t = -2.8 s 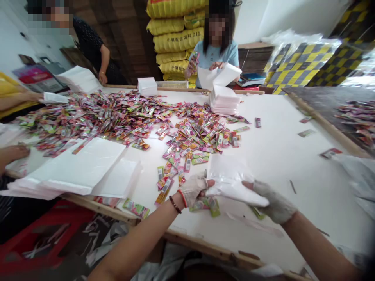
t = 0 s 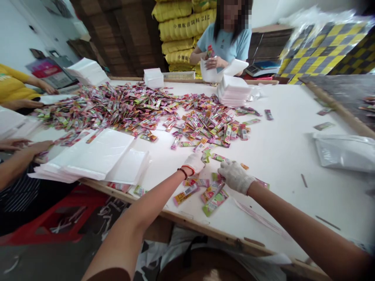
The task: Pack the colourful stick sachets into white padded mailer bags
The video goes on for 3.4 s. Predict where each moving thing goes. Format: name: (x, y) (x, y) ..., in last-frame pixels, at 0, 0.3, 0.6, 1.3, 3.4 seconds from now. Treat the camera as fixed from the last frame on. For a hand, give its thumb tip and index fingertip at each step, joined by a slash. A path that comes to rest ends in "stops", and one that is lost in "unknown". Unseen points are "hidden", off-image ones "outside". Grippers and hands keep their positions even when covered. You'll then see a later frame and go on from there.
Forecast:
bunch of colourful stick sachets: (218, 180) (218, 181) (207, 180) (174, 142) (214, 155)
right hand: (223, 175)/(222, 175) (223, 180)/(219, 180) (215, 187)/(212, 186) (215, 142)/(214, 142) (218, 156)/(221, 156)

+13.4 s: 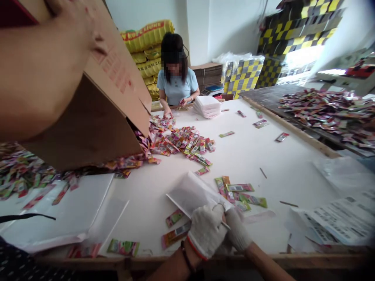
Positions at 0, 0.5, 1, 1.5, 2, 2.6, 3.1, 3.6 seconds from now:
white padded mailer bag: (196, 198) (193, 196) (192, 190) (197, 188) (196, 188) (196, 186) (196, 184) (212, 171)
left hand: (224, 215)/(223, 217) (212, 204)/(213, 194) (213, 208)/(216, 195) (214, 209)/(216, 193) (190, 220)/(189, 221) (188, 218)/(191, 219) (186, 200)/(183, 204) (193, 194)/(191, 196)
right hand: (213, 209)/(210, 209) (217, 225)/(214, 230) (212, 218)/(208, 221) (236, 231)/(225, 234) (223, 207)/(220, 210) (222, 200)/(220, 203) (215, 191)/(215, 193) (222, 165)/(226, 168)

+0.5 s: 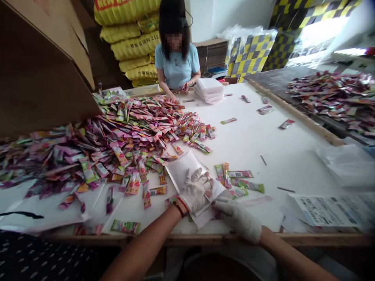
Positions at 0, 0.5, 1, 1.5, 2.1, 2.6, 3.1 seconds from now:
white padded mailer bag: (192, 183) (191, 176) (197, 175) (196, 175) (196, 173) (196, 171) (212, 159)
left hand: (211, 190)/(213, 181) (212, 194)/(215, 182) (213, 194)/(215, 179) (189, 205)/(188, 205) (187, 203)/(190, 204) (185, 186)/(183, 190) (192, 180)/(191, 183)
right hand: (216, 209)/(212, 214) (210, 203)/(206, 205) (234, 215)/(223, 218) (222, 193)/(219, 195) (221, 186)/(220, 189) (214, 178)/(215, 180) (224, 152)/(228, 155)

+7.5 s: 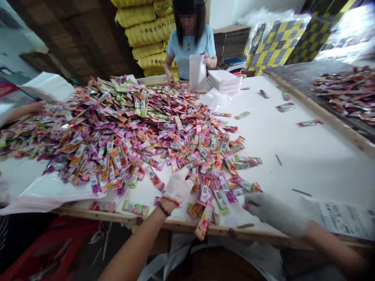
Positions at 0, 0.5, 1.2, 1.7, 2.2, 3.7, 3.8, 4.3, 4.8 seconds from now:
bunch of pink stick sachets: hidden (245, 184) (225, 170) (238, 162) (242, 162) (222, 203) (221, 205) (204, 204) (219, 185)
left hand: (194, 177)/(189, 182) (183, 170)/(184, 167) (186, 178)/(188, 173) (190, 162)/(186, 159) (173, 175)/(176, 165) (199, 184)/(200, 178) (208, 184)/(208, 181) (174, 171)/(169, 160) (169, 174)/(168, 166)
right hand: (240, 196)/(243, 202) (247, 188)/(241, 187) (230, 178)/(222, 172) (237, 169)/(236, 161) (239, 167)/(237, 167) (227, 199)/(218, 199) (225, 198)/(219, 199) (208, 202)/(202, 199) (222, 188)/(211, 181)

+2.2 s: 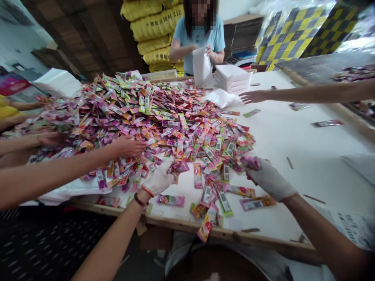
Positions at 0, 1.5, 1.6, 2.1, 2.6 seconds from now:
bunch of pink stick sachets: (251, 164) (227, 206) (225, 208) (208, 206) (225, 187)
left hand: (177, 175)/(180, 165) (203, 185)/(204, 179) (212, 185)/(213, 182) (178, 170)/(173, 159) (173, 173)/(172, 165)
right hand: (247, 169)/(245, 169) (232, 202)/(223, 202) (230, 201)/(223, 202) (212, 204)/(206, 201) (227, 191)/(216, 182)

